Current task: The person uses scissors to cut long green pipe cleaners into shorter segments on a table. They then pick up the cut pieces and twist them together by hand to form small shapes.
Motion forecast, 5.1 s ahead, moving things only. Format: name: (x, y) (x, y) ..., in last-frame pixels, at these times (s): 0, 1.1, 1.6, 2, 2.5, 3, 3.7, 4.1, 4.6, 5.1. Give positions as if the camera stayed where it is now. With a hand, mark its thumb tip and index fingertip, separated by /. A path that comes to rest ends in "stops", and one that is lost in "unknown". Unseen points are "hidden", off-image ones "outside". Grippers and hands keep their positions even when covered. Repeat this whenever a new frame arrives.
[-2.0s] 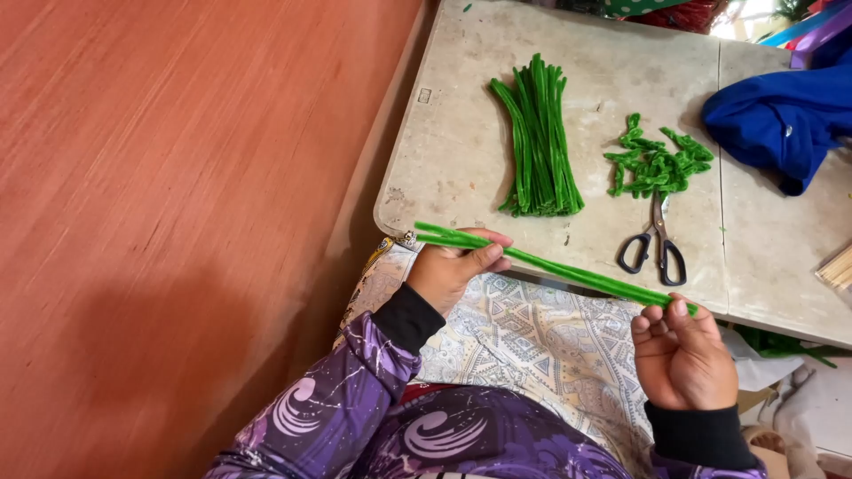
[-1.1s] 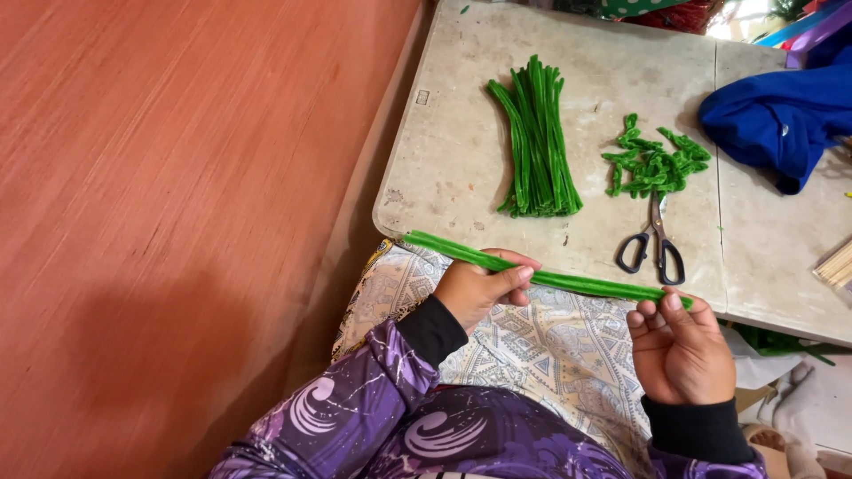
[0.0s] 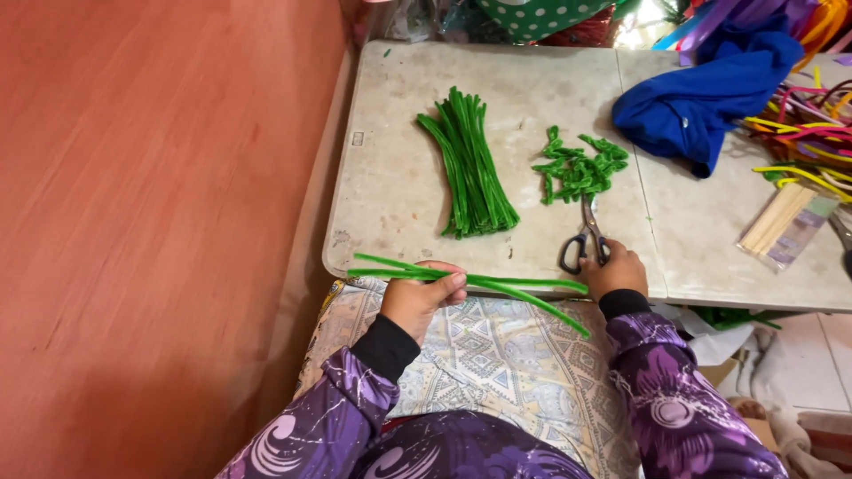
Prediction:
black-handled scissors: (588, 234) (603, 261) (576, 258) (565, 230) (613, 226) (548, 263) (546, 235) (546, 233) (548, 237) (545, 245)
pair of green pipe cleaners: (469, 279) (479, 206) (491, 192) (447, 191) (474, 196) (526, 190) (531, 203) (532, 205) (531, 210) (485, 207)
left hand: (462, 278)/(458, 271) (471, 206)/(467, 204) (483, 195)/(479, 193) (435, 194)/(431, 194) (461, 198)/(456, 198) (526, 188)/(520, 188) (532, 202)/(526, 200) (531, 205)/(525, 204) (532, 210)/(526, 210) (523, 216)/(521, 217)
right hand: (584, 257)/(608, 242) (588, 284)/(593, 267) (572, 248)/(559, 257) (550, 218)/(544, 230) (595, 217)/(599, 208) (527, 274)/(530, 265) (527, 236)/(527, 237) (528, 233)/(528, 236) (533, 239)/(530, 241) (533, 242)/(530, 252)

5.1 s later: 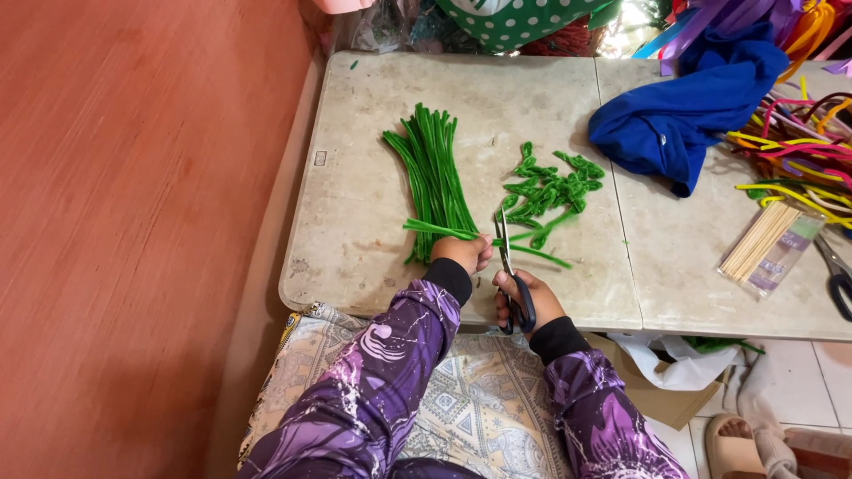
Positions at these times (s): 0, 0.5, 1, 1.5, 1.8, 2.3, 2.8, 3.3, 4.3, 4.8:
black-handled scissors: (510, 275) (523, 277) (542, 265) (568, 263) (573, 265) (556, 292) (584, 278) (539, 297) (527, 284) (507, 306)
pair of green pipe cleaners: (451, 232) (431, 231) (375, 246) (385, 243) stops
short green pipe cleaner piece: hidden (533, 254) (533, 254) (533, 254) (533, 254) (514, 270) (527, 264) (512, 218) (518, 245) (491, 277)
left hand: (491, 241)/(490, 241) (478, 238)/(474, 238) (397, 276)/(394, 279) (432, 273)/(430, 273) (502, 293)/(499, 294) (520, 261)/(529, 267) (500, 251)/(497, 250) (485, 216)/(484, 217) (499, 240)/(497, 243) (473, 276)/(475, 281)
right hand: (496, 273)/(495, 281) (508, 273)/(503, 280) (546, 284)/(557, 267) (554, 280)/(567, 266) (557, 284)/(569, 266) (528, 300)/(546, 284) (556, 281)/(574, 263) (521, 304)/(523, 295) (509, 287)/(511, 288) (491, 304)/(497, 319)

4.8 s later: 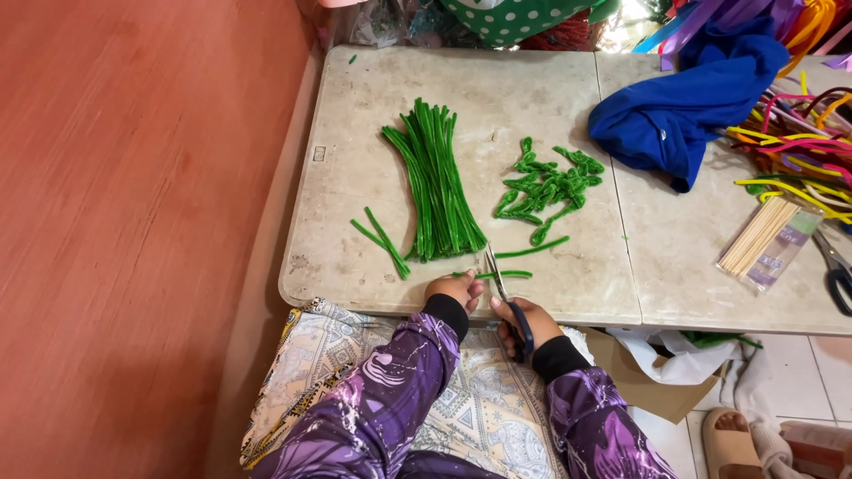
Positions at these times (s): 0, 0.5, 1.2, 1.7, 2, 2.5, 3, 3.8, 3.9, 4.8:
black-handled scissors: (506, 303) (505, 305) (566, 298) (590, 301) (597, 312) (601, 305) (547, 303) (526, 306) (526, 306) (519, 304)
short green pipe cleaner piece: (490, 274) (472, 274) (488, 247) (499, 252) (505, 256) (516, 261) (516, 261) hidden hidden hidden
short green pipe cleaner piece: (532, 249) (532, 249) (532, 249) (532, 249) (553, 248) (587, 183) (539, 228) (523, 265) stops
left hand: (472, 273)/(475, 278) (467, 270)/(472, 278) (507, 252)/(501, 259) (533, 242)/(537, 248) (527, 247)/(524, 249) (574, 208)/(574, 205) (523, 233)/(522, 231) (504, 266)/(504, 263) (505, 268)/(506, 265) (496, 274)/(500, 277)
right hand: (490, 302)/(496, 316) (486, 304)/(494, 318) (559, 296)/(550, 308) (583, 289)/(570, 296) (588, 299)/(577, 304) (596, 293)/(579, 297) (526, 310)/(529, 303) (505, 313)/(507, 307) (505, 314)/(507, 307) (499, 301)/(502, 316)

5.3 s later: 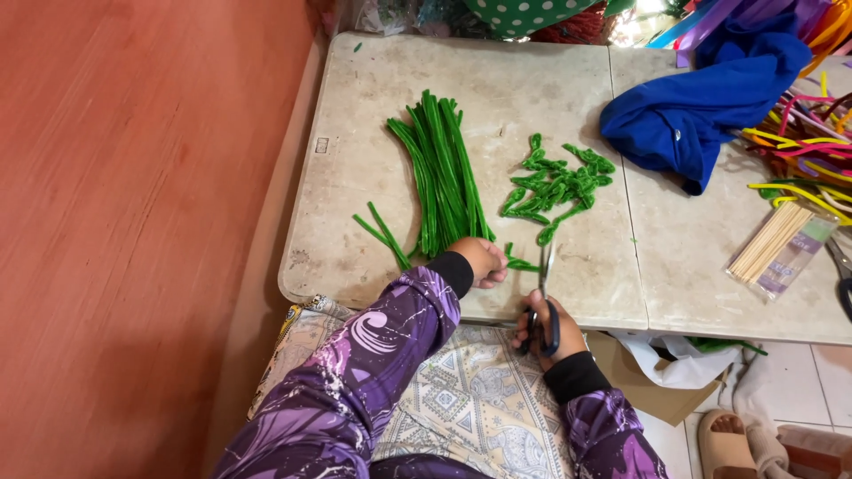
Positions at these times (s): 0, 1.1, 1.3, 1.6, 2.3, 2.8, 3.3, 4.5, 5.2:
black-handled scissors: (543, 299) (554, 296) (550, 297) (536, 295) (486, 319) (426, 326) (336, 362) (342, 318) (354, 328)
single green pipe cleaner: hidden (462, 162) (474, 167) (415, 147) (480, 289) (392, 278) (353, 258) (373, 266) (327, 244)
left hand: (505, 264)/(504, 262) (486, 208)/(485, 216) (486, 202)/(474, 190) (405, 243)/(401, 218) (361, 354)/(362, 344) (349, 277)/(355, 276) (321, 262)/(326, 265) (351, 264)/(355, 269) (345, 253)/(349, 251)
right hand: (532, 288)/(522, 301) (544, 288)/(532, 299) (546, 286)/(532, 296) (531, 292)/(527, 282) (482, 279)/(499, 274) (467, 275)/(446, 288) (362, 347)/(371, 334) (361, 307)/(374, 314) (373, 324)/(385, 328)

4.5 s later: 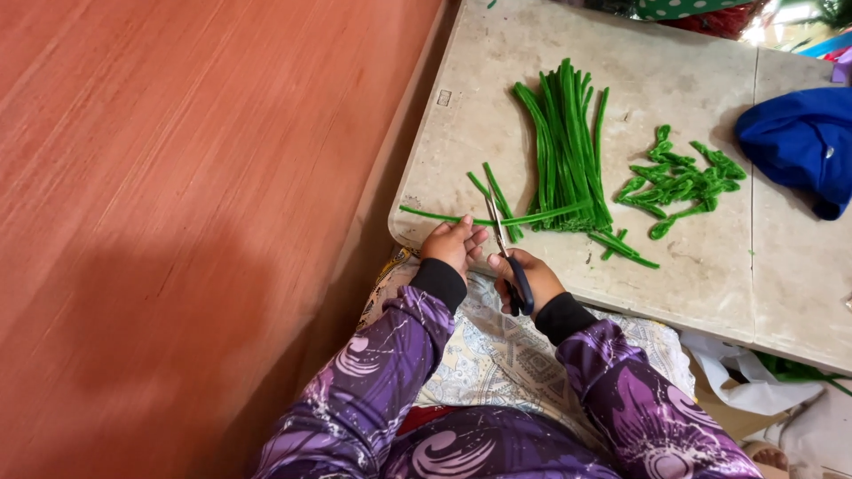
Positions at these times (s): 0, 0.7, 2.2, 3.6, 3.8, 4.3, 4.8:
black-handled scissors: (507, 258) (506, 272) (751, 263) stops
short green pipe cleaner piece: (638, 258) (638, 258) (636, 244) (573, 355) (572, 353) (569, 346) (572, 343)
single green pipe cleaner: (491, 222) (444, 193) (523, 288) (582, 354) (581, 354) (574, 343) (575, 346)
left hand: (471, 216)/(472, 222) (461, 206)/(463, 205) (534, 314)/(533, 277) (577, 370)/(568, 365) (585, 369)/(576, 363) (572, 357)/(570, 341) (571, 360)/(568, 349)
right hand: (485, 257)/(490, 268) (492, 275)/(491, 284) (629, 246)/(629, 239) (584, 372)/(582, 365) (583, 369)/(584, 358) (586, 363)/(586, 357) (591, 356)/(590, 354)

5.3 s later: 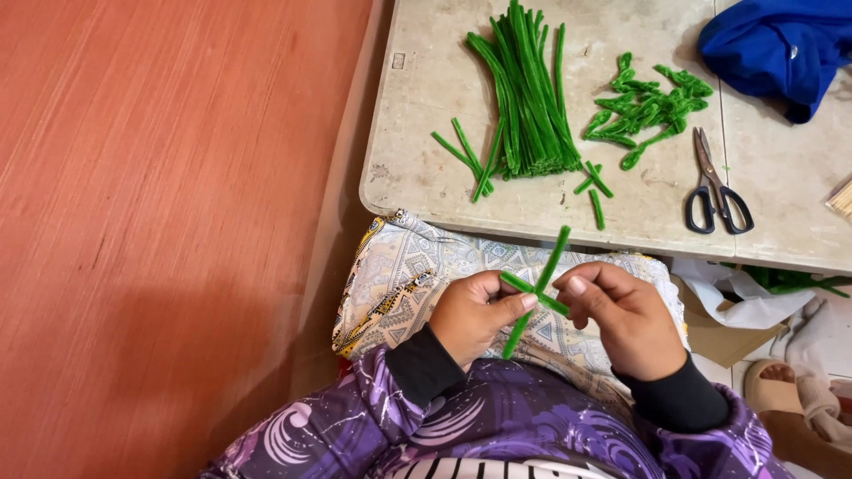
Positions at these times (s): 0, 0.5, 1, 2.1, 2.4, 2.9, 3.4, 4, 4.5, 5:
short green pipe cleaner piece: (535, 293) (535, 287) (534, 285) (532, 291) (533, 297) (542, 307) (557, 305) (565, 304) (572, 303) hidden
single green pipe cleaner: (537, 291) (542, 289) (535, 285) (534, 292) (534, 298) (537, 313) (541, 306) (565, 325) (563, 318) (540, 298)
left hand: (536, 298)/(532, 295) (537, 296)/(536, 295) (532, 290)/(529, 290) (530, 313)/(526, 318) (527, 318)/(510, 323) (527, 293)/(549, 305) (543, 303)/(542, 294) (552, 318)/(555, 316) (551, 315)/(554, 309) (533, 297)/(524, 305)
right hand: (571, 282)/(562, 286) (556, 300)/(556, 291) (570, 288)/(559, 285) (539, 299)/(540, 279) (539, 300)/(530, 281) (561, 302)/(553, 301) (577, 302)/(574, 304) (569, 316)/(559, 312) (553, 316)/(553, 313) (551, 313)/(552, 306)

